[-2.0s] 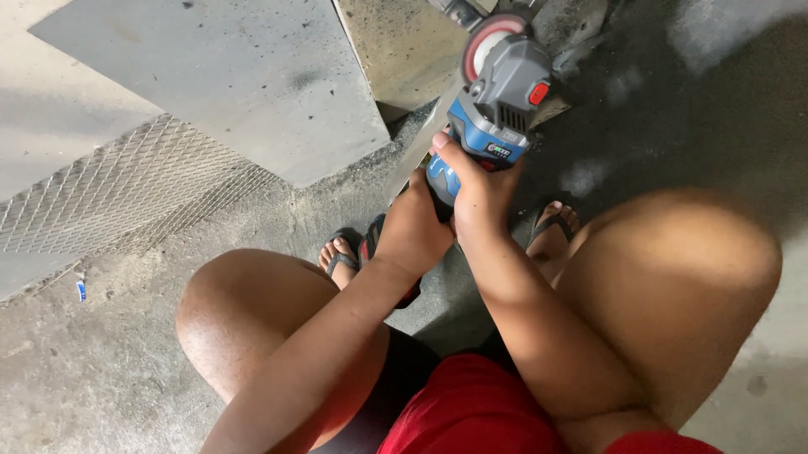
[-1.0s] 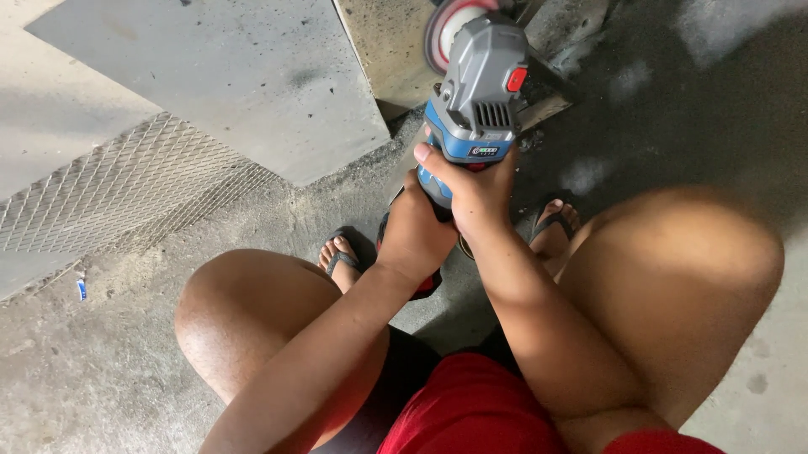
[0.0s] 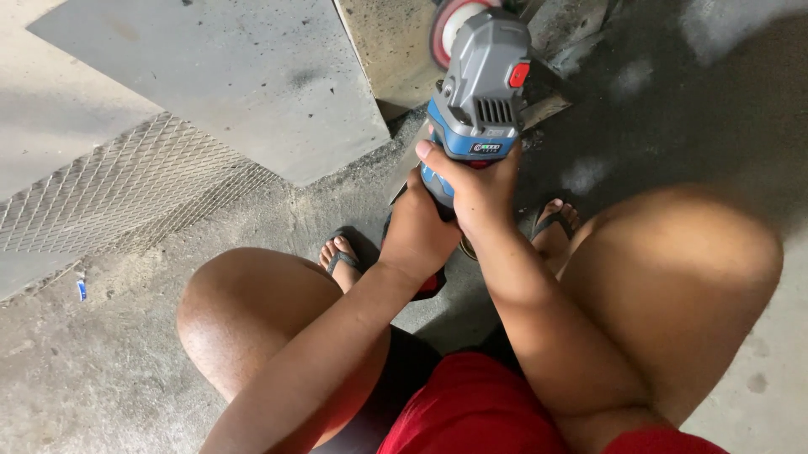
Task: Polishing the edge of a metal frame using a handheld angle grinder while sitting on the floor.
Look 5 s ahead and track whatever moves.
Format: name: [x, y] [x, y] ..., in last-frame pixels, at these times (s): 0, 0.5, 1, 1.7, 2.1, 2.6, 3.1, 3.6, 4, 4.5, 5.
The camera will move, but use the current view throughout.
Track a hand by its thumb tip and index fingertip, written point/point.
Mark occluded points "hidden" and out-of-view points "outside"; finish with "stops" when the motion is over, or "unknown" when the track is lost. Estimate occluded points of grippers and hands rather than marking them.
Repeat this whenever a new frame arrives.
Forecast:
blue and grey cordless angle grinder: [465, 136] [476, 136] [477, 137] [479, 133] [480, 131] [479, 133] [481, 134] [487, 132] [473, 127] [483, 131] [475, 126]
right hand: [408, 141]/[470, 106] [429, 138]/[470, 124] [438, 139]/[480, 132] [433, 135]/[481, 126] [428, 130]/[475, 116] [419, 133]/[476, 109] [430, 133]/[471, 117] [435, 128]/[487, 114] [411, 130]/[481, 101] [438, 132]/[477, 119] [417, 131]/[480, 98]

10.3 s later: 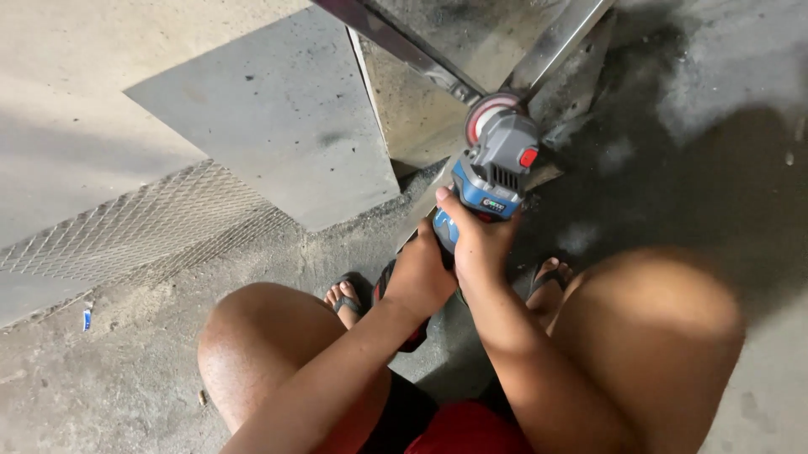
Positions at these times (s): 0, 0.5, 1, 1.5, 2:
blue and grey cordless angle grinder: [480, 193] [483, 202] [484, 202] [511, 206] [504, 226]
left hand: [459, 262]/[432, 229] [461, 269]/[435, 234] [466, 265]/[439, 231] [465, 262]/[450, 221] [474, 289]/[460, 256]
right hand: [433, 193]/[484, 182] [443, 197]/[481, 190] [435, 196]/[491, 186] [479, 193]/[517, 195] [468, 217]/[502, 214]

